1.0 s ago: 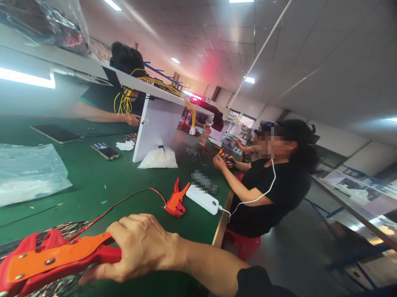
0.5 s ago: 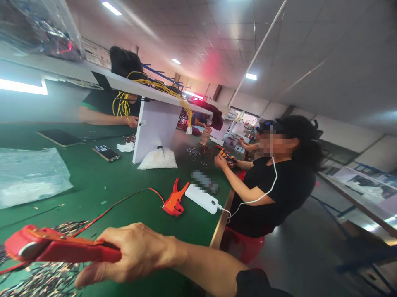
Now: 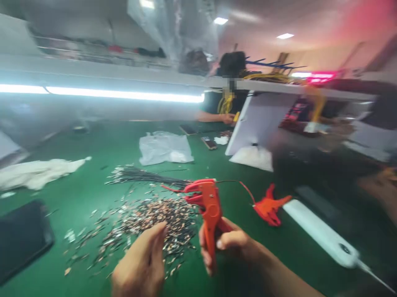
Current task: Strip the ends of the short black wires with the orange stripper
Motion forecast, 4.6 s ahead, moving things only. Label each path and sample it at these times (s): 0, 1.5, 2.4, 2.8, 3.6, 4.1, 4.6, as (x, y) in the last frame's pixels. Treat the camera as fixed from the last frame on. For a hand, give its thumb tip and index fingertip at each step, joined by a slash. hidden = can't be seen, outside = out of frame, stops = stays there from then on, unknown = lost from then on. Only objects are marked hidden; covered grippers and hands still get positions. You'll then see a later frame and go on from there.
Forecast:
orange and red wire stripper: (210, 210) (202, 239) (196, 239) (196, 227) (194, 239) (195, 243) (195, 239)
short black wire: hidden (166, 241) (161, 245) (165, 231) (163, 238) (158, 247) (162, 236)
left hand: (153, 248)/(155, 234) (166, 242)/(160, 259) (163, 241)/(158, 258) (161, 232)/(164, 242) (160, 239)/(156, 259) (157, 246)/(154, 265) (156, 236)/(159, 245)
right hand: (221, 248)/(202, 245) (213, 288)/(206, 283) (211, 274)/(208, 290) (206, 251)/(203, 275) (207, 267)/(201, 293) (205, 275)/(198, 292) (205, 261)/(200, 292)

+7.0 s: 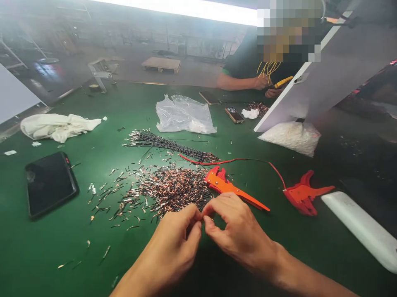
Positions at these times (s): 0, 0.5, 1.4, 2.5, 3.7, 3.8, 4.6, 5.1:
short black wire: (202, 219) (195, 212) (196, 203) (202, 210) hidden hidden (120, 236) (123, 235)
left hand: (201, 223)/(199, 236) (193, 217)/(195, 230) (187, 208)/(195, 212) (187, 215)/(198, 225) (182, 201)/(184, 210) (183, 204)/(187, 209) (177, 200)/(181, 209) (175, 201)/(179, 211)
right hand: (209, 215)/(205, 221) (205, 204)/(200, 214) (209, 200)/(204, 186) (213, 203)/(210, 215) (270, 97)/(262, 110) (273, 99)/(270, 105) unknown

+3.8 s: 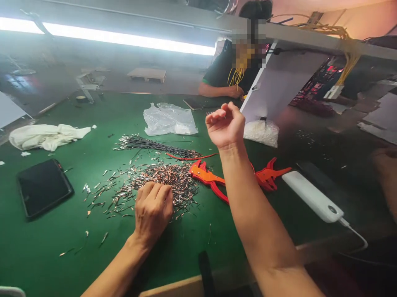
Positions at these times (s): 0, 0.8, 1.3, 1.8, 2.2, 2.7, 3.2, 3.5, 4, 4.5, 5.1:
orange and red wire stripper: (208, 178) (208, 178) (208, 178) (209, 179) (213, 167) (198, 185) (199, 193) (202, 184) (200, 185) (200, 189) (199, 195)
short black wire: hidden (119, 216) (121, 216) (121, 215) (125, 211) (185, 182) (181, 190) (189, 206) (197, 207) (196, 205) (149, 225)
left hand: (170, 190)/(173, 194) (164, 187)/(168, 193) (163, 187)/(167, 195) (163, 187)/(167, 196) (166, 190)/(172, 185) (172, 193)/(178, 188) (173, 200)/(178, 195) (197, 226)/(184, 196) (183, 216)/(193, 195) (182, 215)/(190, 194) (187, 216)/(187, 203)

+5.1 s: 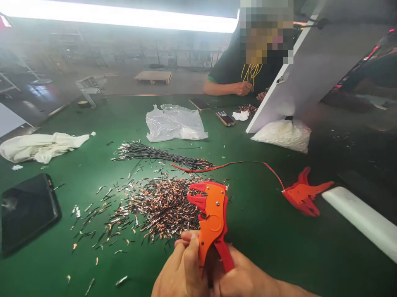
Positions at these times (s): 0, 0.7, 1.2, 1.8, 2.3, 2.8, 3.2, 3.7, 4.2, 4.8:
orange and red wire stripper: (213, 221) (216, 224) (202, 228) (202, 240) (199, 214) (212, 213) (228, 199) (216, 220) (217, 237) (210, 244)
short black wire: (146, 274) (139, 277) (156, 269) (177, 259) (193, 252) (146, 276) hidden hidden hidden hidden
left hand: (198, 259)/(197, 237) (191, 261)/(199, 252) unknown
right hand: (205, 294)/(185, 248) (198, 276)/(198, 263) (202, 273)/(186, 242) (212, 292)/(184, 271) (207, 244)/(194, 239) (215, 254)/(196, 228) (223, 233)/(208, 219) (248, 290)/(204, 244) outside/(208, 284) outside

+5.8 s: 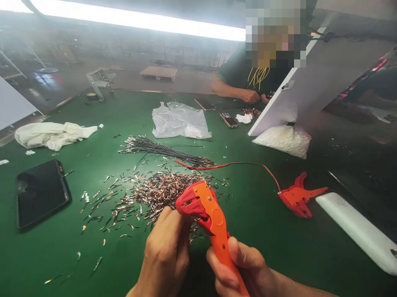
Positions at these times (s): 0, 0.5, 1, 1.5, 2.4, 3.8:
orange and red wire stripper: (214, 224) (216, 216) (213, 225) (212, 222) (232, 207) (222, 220)
short black wire: hidden (180, 210) (188, 251) (171, 227) (202, 219) (161, 209)
left hand: (184, 220)/(199, 215) (171, 218)/(177, 214) (199, 237)/(192, 221) (177, 215)/(175, 227) (185, 233)/(204, 223) (150, 211)/(155, 217)
right hand: (229, 236)/(232, 287) (224, 263)/(201, 255) (219, 289)/(205, 280) (218, 279)/(197, 261) (235, 258)/(207, 229) (232, 296)/(203, 266)

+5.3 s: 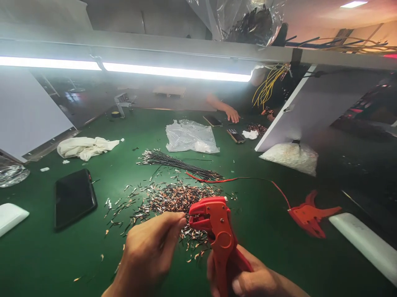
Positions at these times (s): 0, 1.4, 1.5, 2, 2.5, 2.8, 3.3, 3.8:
short black wire: (187, 217) (184, 230) (185, 230) (186, 226) (183, 223) (183, 224) (185, 228) (188, 224)
left hand: (179, 223)/(185, 225) (182, 231)/(185, 232) (182, 230)/(183, 236) (182, 226)/(185, 232) (179, 226)/(180, 236) (180, 225)/(180, 234) (183, 226)/(182, 236) (184, 225)/(186, 231)
right hand: outside/(212, 282) (229, 290)/outside (231, 291)/outside (226, 282)/(221, 289) (228, 287)/outside (228, 289)/outside outside (225, 279)/(225, 295)

